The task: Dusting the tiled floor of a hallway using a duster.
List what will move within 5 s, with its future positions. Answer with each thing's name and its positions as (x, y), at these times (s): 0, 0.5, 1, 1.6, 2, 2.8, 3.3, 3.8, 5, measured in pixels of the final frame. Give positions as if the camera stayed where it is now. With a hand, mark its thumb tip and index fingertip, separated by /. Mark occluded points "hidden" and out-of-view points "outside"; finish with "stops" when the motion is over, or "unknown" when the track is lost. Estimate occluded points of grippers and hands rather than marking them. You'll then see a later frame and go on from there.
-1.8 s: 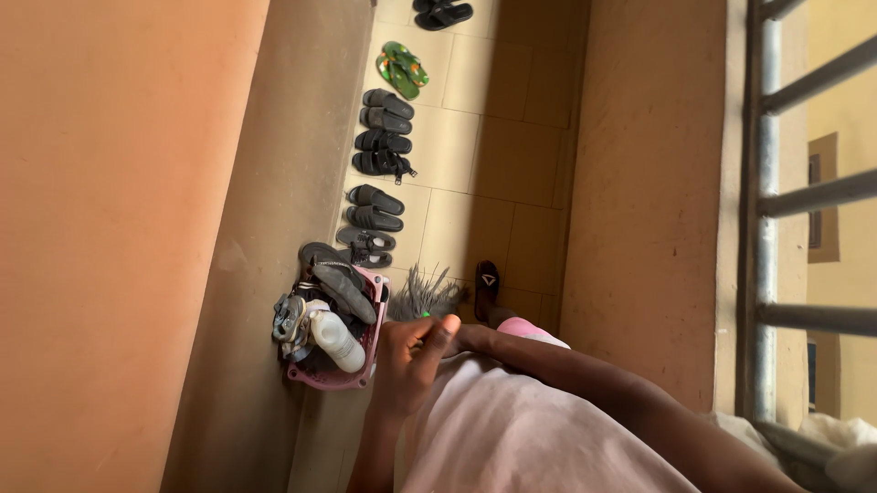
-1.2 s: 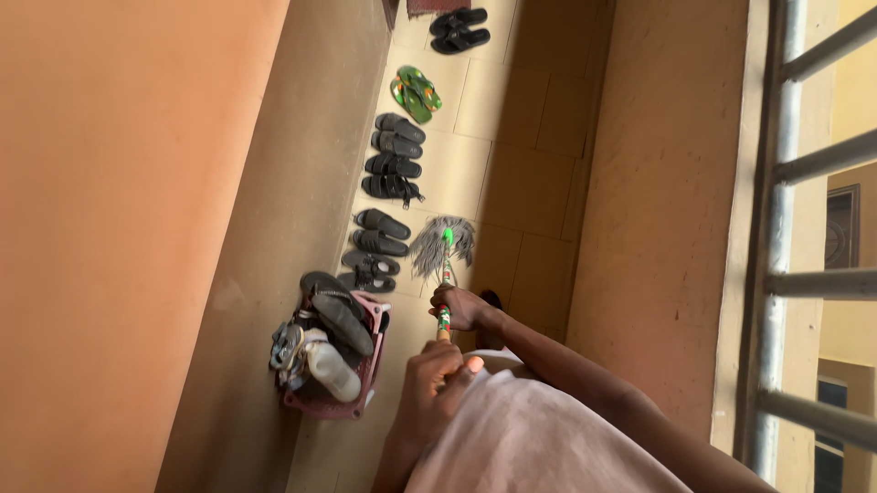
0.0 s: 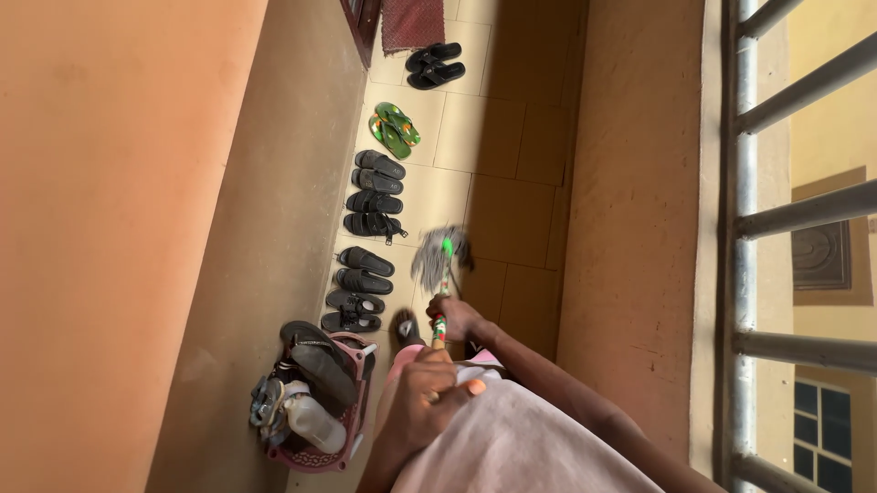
grey string mop with patterned handle: (445, 274) (419, 232) (429, 241) (457, 241) (481, 336) (512, 286) (525, 294) (544, 197) (564, 205)
left hand: (482, 387)/(437, 397) (378, 259)/(360, 285) (368, 230)/(352, 247) (401, 250)/(380, 269) (442, 250)/(409, 274) (478, 297)/(446, 315) (502, 209)/(478, 237) (519, 204)/(492, 210) (566, 239)/(527, 244)
right hand: (432, 327)/(437, 321) (393, 296)/(396, 290) (395, 271)/(404, 269) (414, 273)/(430, 275) (435, 311)/(439, 314) (453, 295)/(466, 291) (478, 282)/(477, 278) (485, 226)/(495, 231) (507, 242)/(517, 238)

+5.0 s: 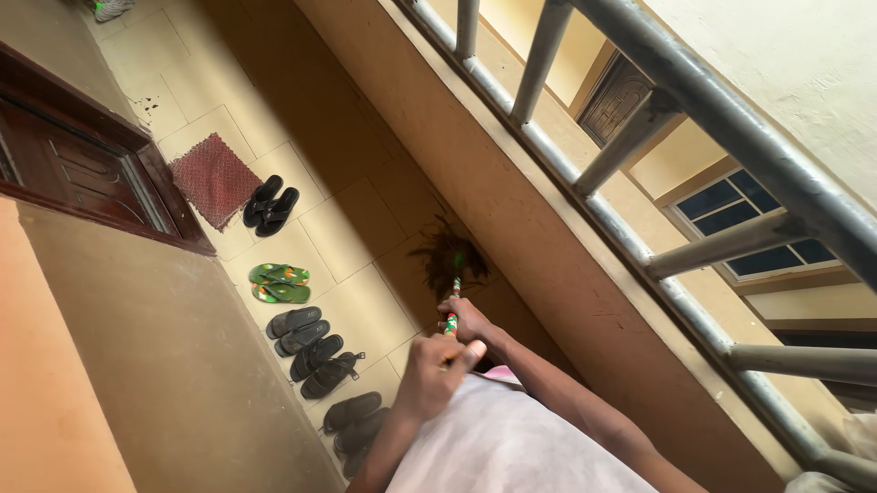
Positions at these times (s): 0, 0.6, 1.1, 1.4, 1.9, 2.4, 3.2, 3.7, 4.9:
grey string mop with patterned handle: (456, 281) (511, 325) (491, 313) (476, 305) (477, 328) (389, 284) (422, 337) (390, 304) (467, 373)
left hand: (478, 348)/(454, 372) (475, 320)/(462, 366) (514, 374)/(481, 397) (506, 370)/(479, 398) (398, 293)/(379, 332) (346, 315)/(319, 340) (323, 281)/(316, 319) (343, 341)/(339, 368) (450, 478)/(444, 471)
right hand: (442, 327)/(447, 315) (472, 346)/(471, 342) (454, 349)/(459, 332) (452, 347)/(465, 337) (449, 337)/(440, 330) (372, 320)/(381, 301) (402, 341)/(401, 339) (385, 326)/(392, 320) (418, 394)/(432, 382)

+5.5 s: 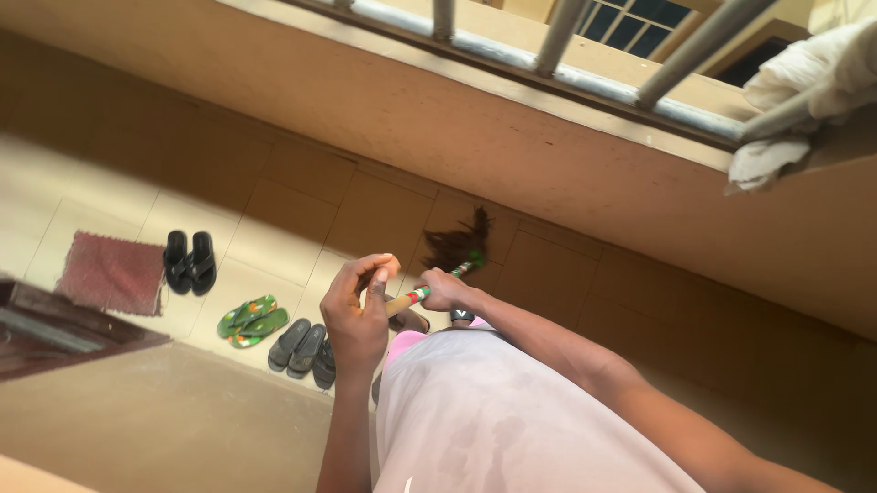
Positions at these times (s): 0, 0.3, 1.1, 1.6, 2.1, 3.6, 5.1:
grey string mop with patterned handle: (459, 270) (475, 282) (368, 277) (431, 285) (273, 286) (251, 306) (324, 295)
left hand: (382, 271)/(385, 259) (369, 304)/(388, 287) (380, 346)/(406, 321) (296, 328)/(306, 315) (267, 364)/(287, 333) (211, 373)/(225, 354) (221, 342)/(246, 314)
right hand: (427, 302)/(428, 300) (438, 311)/(434, 311) (386, 325)/(381, 314) (394, 320)/(392, 320) (313, 328)/(322, 319) (298, 344)/(302, 339) (332, 339)/(324, 329)

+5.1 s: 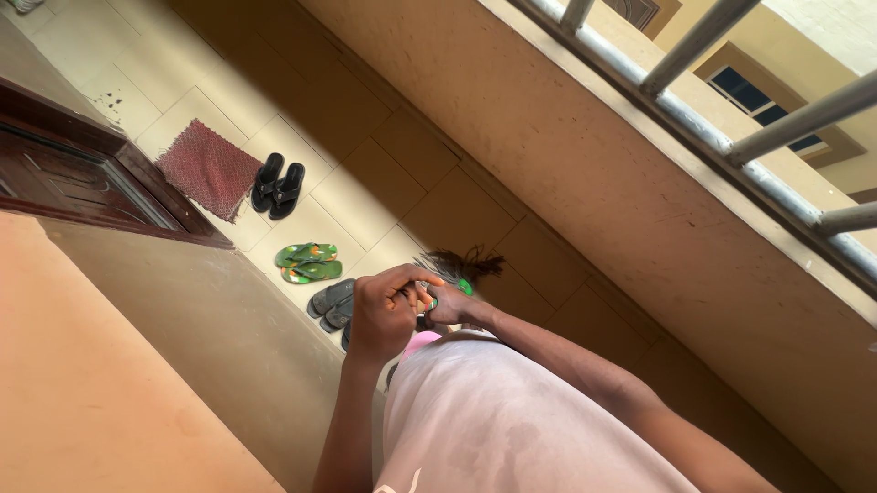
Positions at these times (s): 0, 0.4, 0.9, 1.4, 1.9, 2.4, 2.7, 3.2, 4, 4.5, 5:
grey string mop with patterned handle: (460, 283) (446, 251) (443, 240) (483, 270) (461, 241) (529, 261) (568, 282) (507, 235) (576, 271) (534, 245) (557, 256)
left hand: (400, 296)/(434, 281) (414, 316)/(441, 310) (380, 267)/(403, 264) (388, 284)/(407, 286) (405, 290)/(433, 288) (459, 266)/(487, 261) (485, 290)/(512, 288) (525, 333)/(551, 327) (504, 274)/(527, 274) (564, 346)/(590, 344) (502, 260)/(522, 252)
right hand: (427, 321)/(419, 309) (415, 297)/(429, 289) (417, 284)/(424, 275) (442, 306)/(446, 304) (422, 299)/(418, 288) (482, 296)/(480, 293) (511, 311)/(513, 308) (475, 288)/(484, 281) (523, 291)/(516, 291) (500, 291)/(513, 283) (500, 283)/(495, 276)

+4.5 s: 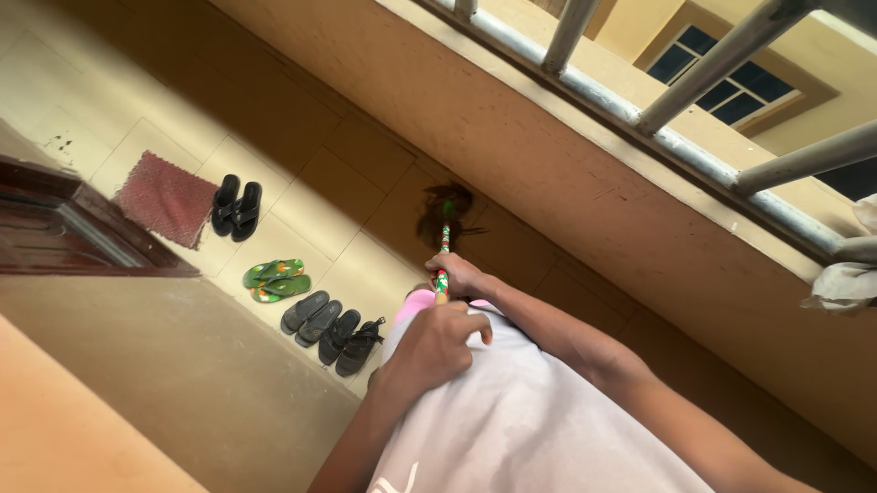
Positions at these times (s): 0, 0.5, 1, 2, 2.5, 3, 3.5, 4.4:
grey string mop with patterned handle: (445, 240) (472, 248) (395, 195) (354, 190) (313, 143) (381, 178) (414, 219) (302, 150)
left hand: (458, 343)/(482, 338) (389, 263)/(405, 252) (321, 207)/(332, 215) (214, 157)/(228, 172) (251, 142)/(260, 154) (326, 168)/(326, 184) (365, 233)/(367, 247) (291, 213)/(293, 222)
right hand: (432, 288)/(445, 278) (434, 279)/(431, 273) (378, 240)/(388, 233) (346, 238)/(349, 235) (322, 194)/(333, 196) (350, 218)/(354, 213) (378, 250)/(389, 244) (300, 209)/(316, 205)

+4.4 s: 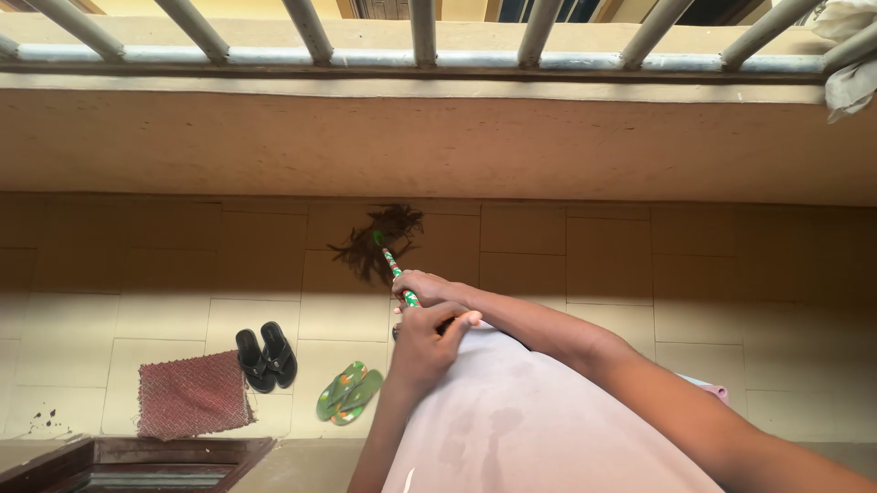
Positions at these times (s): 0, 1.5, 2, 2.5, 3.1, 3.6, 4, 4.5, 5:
grey string mop with patterned handle: (391, 260) (354, 276) (385, 286) (347, 292) (488, 285) (435, 302) (477, 307) (444, 326) (445, 333)
left hand: (474, 316)/(472, 323) (278, 296)/(293, 310) (304, 315)/(316, 330) (358, 323)/(363, 327) (442, 334)/(447, 344) (514, 353)/(500, 357) (424, 349)/(422, 355) (548, 383)/(533, 379) (428, 427)/(443, 391)
right hand: (397, 313)/(404, 299) (350, 314)/(349, 309) (370, 326)/(368, 319) (368, 340)/(370, 331) (447, 336)/(454, 328) (434, 347)/(430, 344) (440, 351)/(431, 348) (427, 356)/(419, 355) (429, 379)/(424, 367)

